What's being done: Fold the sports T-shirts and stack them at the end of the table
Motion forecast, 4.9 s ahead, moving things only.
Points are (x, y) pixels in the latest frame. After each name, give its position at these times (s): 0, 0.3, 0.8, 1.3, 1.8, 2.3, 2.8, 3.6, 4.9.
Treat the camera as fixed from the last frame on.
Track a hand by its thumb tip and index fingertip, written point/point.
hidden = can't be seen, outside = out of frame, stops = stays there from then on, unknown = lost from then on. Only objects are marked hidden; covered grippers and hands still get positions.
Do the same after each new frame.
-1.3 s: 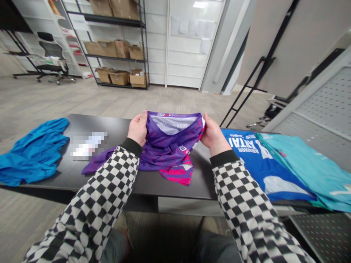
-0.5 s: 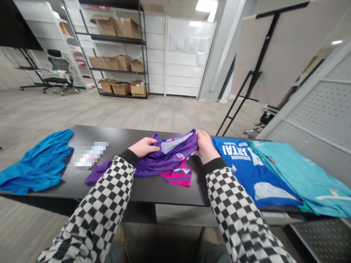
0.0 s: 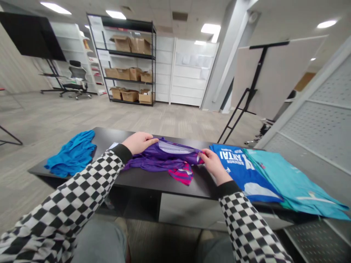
purple T-shirt with pink striped sleeve: (163, 159) (172, 174) (171, 195) (174, 180) (174, 178) (172, 179) (173, 179) (161, 190) (163, 192)
left hand: (159, 139)/(149, 147) (132, 154)/(124, 160) (154, 121)/(149, 124) (163, 137)/(157, 140) (167, 148)/(163, 146) (162, 160)/(161, 151) (173, 186)/(172, 172) (176, 175)/(173, 170) (180, 176)/(178, 163)
right hand: (197, 153)/(199, 156) (233, 152)/(232, 152) (205, 127)/(208, 133) (193, 141)/(195, 145) (189, 146)/(189, 145) (197, 158)/(197, 150) (226, 156)/(226, 162) (219, 183)/(221, 178) (228, 182)/(225, 170)

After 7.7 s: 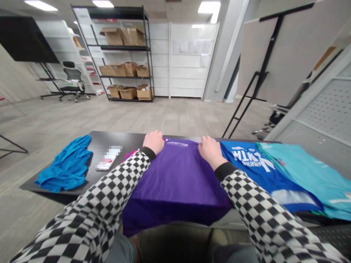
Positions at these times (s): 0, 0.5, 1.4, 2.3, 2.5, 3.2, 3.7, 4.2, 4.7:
purple T-shirt with pink striped sleeve: (177, 183) (175, 181) (178, 177) (177, 179) (175, 179) (180, 178) (180, 179) stops
left hand: (163, 140)/(163, 138) (161, 156)/(155, 146) (172, 145)/(166, 139) (176, 150)/(171, 139) stops
right hand: (199, 143)/(200, 141) (189, 154)/(194, 146) (187, 147)/(191, 140) (179, 146)/(184, 137) (179, 148)/(184, 140) (227, 157)/(231, 160) (241, 149)/(240, 153) (239, 146)/(240, 151) (242, 146)/(240, 151)

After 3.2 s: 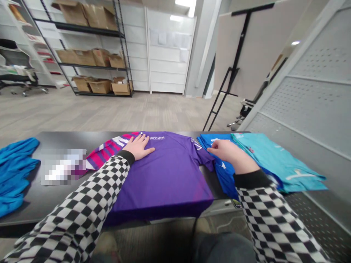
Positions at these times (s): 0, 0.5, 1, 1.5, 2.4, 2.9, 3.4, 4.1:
purple T-shirt with pink striped sleeve: (161, 177) (162, 177) (163, 177) (164, 176) (152, 181) (161, 180) (160, 179) (151, 179)
left hand: (154, 148)/(149, 137) (154, 147)/(149, 136) (154, 147)/(149, 137) (155, 148)/(149, 136) (133, 130)/(136, 131) (156, 147)/(156, 140) (153, 147)/(149, 144) (137, 142)/(134, 142)
right hand: (207, 150)/(210, 152) (218, 141)/(218, 145) (217, 138)/(218, 143) (220, 138)/(218, 143) (130, 142)/(134, 146) (166, 141)/(166, 136) (173, 137)/(171, 137) (169, 134)/(171, 136)

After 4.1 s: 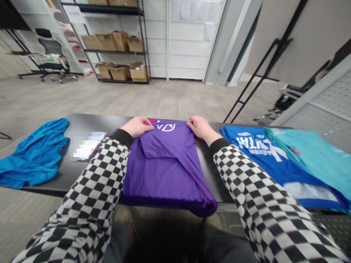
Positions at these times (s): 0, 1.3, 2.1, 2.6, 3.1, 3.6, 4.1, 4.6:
purple T-shirt with pink striped sleeve: (166, 168) (157, 168) (157, 169) (155, 169) (157, 168) (161, 168) stops
left hand: (154, 129)/(151, 129) (216, 214)/(207, 203) unknown
right hand: (187, 123)/(189, 126) (179, 131)/(179, 125) (180, 131)/(179, 125) (181, 132)/(179, 125) (181, 131)/(184, 120) (188, 131)/(187, 125) (191, 127)/(187, 125) (175, 132)/(178, 124)

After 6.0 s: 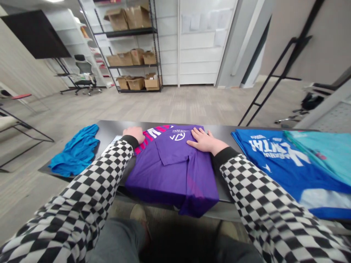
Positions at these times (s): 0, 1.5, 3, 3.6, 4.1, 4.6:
purple T-shirt with pink striped sleeve: (173, 168) (181, 169) (182, 170) (183, 171) (188, 171) (189, 170)
left hand: (145, 136)/(141, 134) (178, 127)/(178, 129) (143, 191)/(140, 193) (148, 200)/(146, 208) (189, 224)/(185, 233) (162, 148)/(156, 157)
right hand: (187, 141)/(190, 131) (192, 130)/(196, 136) (173, 153)/(168, 144) (173, 153)/(168, 144) (179, 151)/(172, 142) (183, 139)/(186, 137)

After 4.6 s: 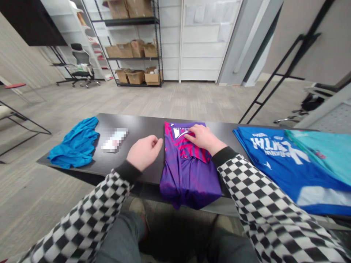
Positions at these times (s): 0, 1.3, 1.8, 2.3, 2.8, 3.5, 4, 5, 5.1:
purple T-shirt with pink striped sleeve: (189, 165) (187, 161) (187, 161) (188, 161) (184, 161) stops
left hand: (164, 142)/(158, 152) (185, 138)/(180, 126) (178, 130)/(177, 123) (182, 133)/(181, 125) (172, 128)/(176, 121) (185, 134)/(182, 124) (178, 126)/(173, 119) (189, 144)/(192, 131) (191, 147)/(197, 137)
right hand: (185, 134)/(188, 133) (200, 135)/(206, 136) (206, 129)/(209, 131) (214, 128)/(216, 129) (204, 128)/(209, 127) (210, 130)/(212, 125) (188, 136)/(190, 127) (201, 129)/(204, 130) (201, 129)/(203, 129)

